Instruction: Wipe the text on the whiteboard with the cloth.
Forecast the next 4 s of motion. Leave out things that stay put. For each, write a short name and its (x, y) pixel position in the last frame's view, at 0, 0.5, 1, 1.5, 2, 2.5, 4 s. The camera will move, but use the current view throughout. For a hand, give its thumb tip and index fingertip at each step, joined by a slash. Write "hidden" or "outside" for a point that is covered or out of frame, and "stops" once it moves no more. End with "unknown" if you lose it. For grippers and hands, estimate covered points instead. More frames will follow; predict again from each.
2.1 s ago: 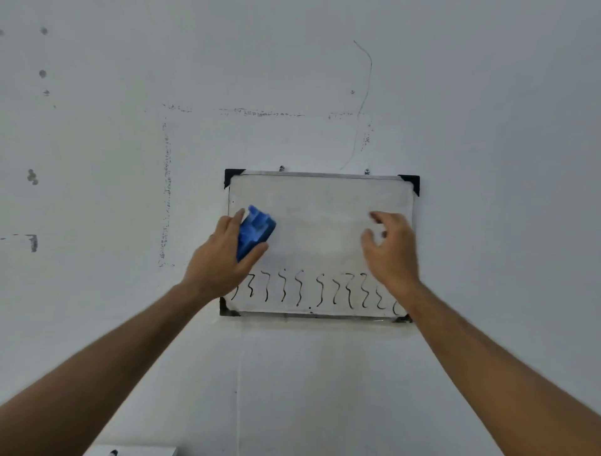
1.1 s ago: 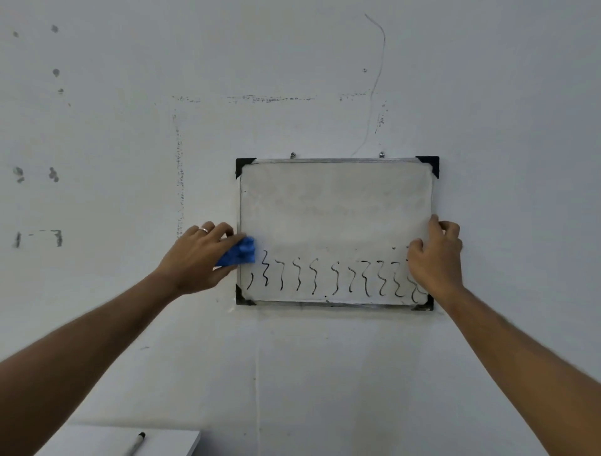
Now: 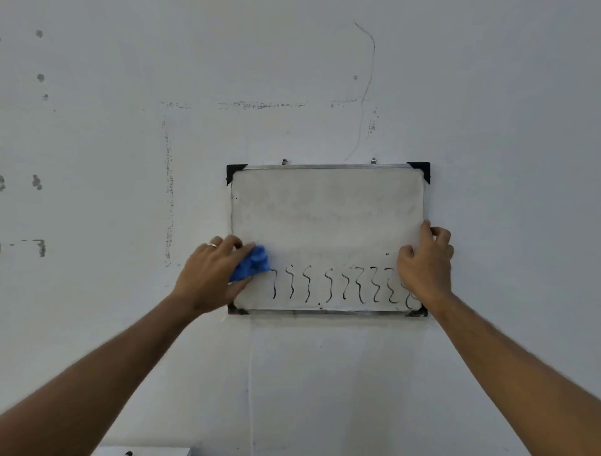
blue whiteboard eraser (cloth): (251, 263) (268, 299) (279, 273) (293, 276) (312, 299) (318, 265) (371, 263)
left hand: (248, 278)/(251, 246) (260, 314)/(275, 284) (277, 287)/(277, 256) (289, 285)/(292, 255) (300, 311)/(316, 283) (317, 279)/(317, 250) (390, 289)/(361, 253)
right hand: (410, 247)/(426, 225) (411, 247)/(427, 224) (411, 249)/(426, 224) (412, 248)/(427, 223) (414, 248)/(428, 222) (414, 248)/(428, 223) (355, 268)/(374, 269)

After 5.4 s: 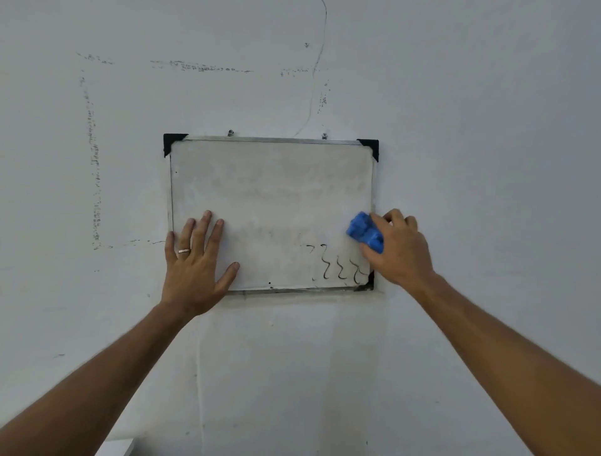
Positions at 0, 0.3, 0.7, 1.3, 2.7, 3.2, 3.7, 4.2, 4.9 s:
blue whiteboard eraser (cloth): (366, 232) (374, 237) (369, 276) (371, 256) (338, 276) (323, 262) (324, 243) (322, 244) (309, 200)
left hand: (234, 265)/(217, 223) (235, 267)/(217, 225) (234, 267)/(216, 225) (234, 266)/(216, 225) (234, 265)/(216, 224) (234, 266)/(216, 224) (234, 266)/(216, 224) (233, 267)/(216, 226) (199, 248)/(182, 214)
right hand: (365, 246)/(373, 219) (379, 252)/(378, 223) (380, 290)/(370, 263) (378, 275)/(372, 247) (344, 291)/(336, 263) (326, 277)/(324, 250) (327, 258)/(327, 231) (325, 260)/(324, 232) (306, 215)/(320, 190)

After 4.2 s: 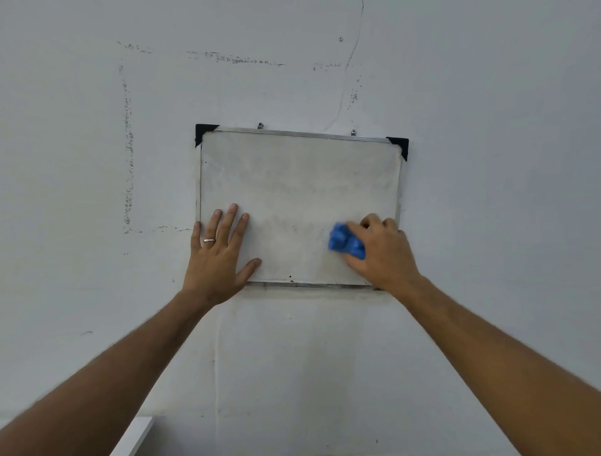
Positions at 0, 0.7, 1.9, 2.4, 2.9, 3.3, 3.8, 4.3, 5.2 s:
blue whiteboard eraser (cloth): (346, 242) (335, 197) (262, 229) (217, 239) (217, 253) (322, 242) (246, 271) (300, 165) (333, 216)
left hand: (256, 258)/(242, 217) (225, 238)/(210, 204) (188, 232)/(187, 196) (180, 227)/(176, 188) (180, 236)/(179, 198) (196, 250)/(197, 219) (190, 251)/(193, 222) (197, 238)/(197, 207) (197, 242)/(195, 209)
right hand: (348, 257)/(348, 229) (331, 212)/(346, 187) (271, 247)/(268, 216) (228, 253)/(225, 225) (226, 268)/(224, 237) (325, 256)/(324, 226) (254, 289)/(255, 259) (297, 179)/(309, 152) (332, 230)/(338, 201)

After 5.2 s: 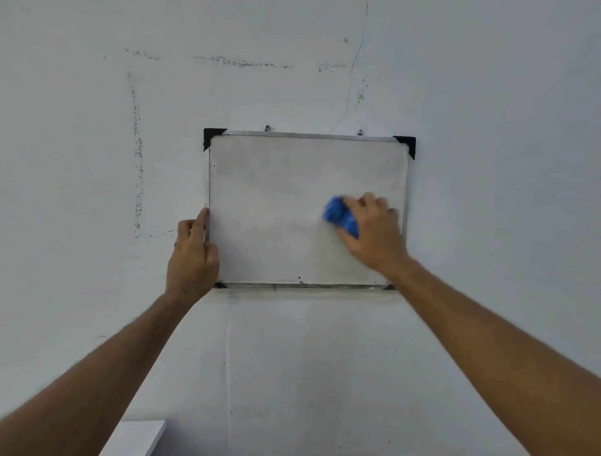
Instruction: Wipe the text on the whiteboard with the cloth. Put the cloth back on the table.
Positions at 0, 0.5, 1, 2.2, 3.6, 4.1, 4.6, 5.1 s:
blue whiteboard eraser (cloth): (341, 216) (310, 262) (216, 268) (318, 148) (333, 191) (318, 245) (254, 289) (130, 399)
left hand: (206, 245)/(203, 212) (191, 247)/(204, 213) (180, 248)/(201, 222) (225, 234)/(206, 208) (209, 238)/(206, 213) (227, 246)/(211, 216) (262, 308)/(249, 291) (125, 434)/(102, 423)
right hand: (340, 230)/(346, 202) (310, 278)/(316, 250) (226, 276)/(219, 251) (310, 159)/(334, 140) (327, 205)/(344, 184) (317, 258)/(323, 232) (271, 274)/(263, 264) (153, 392)/(147, 386)

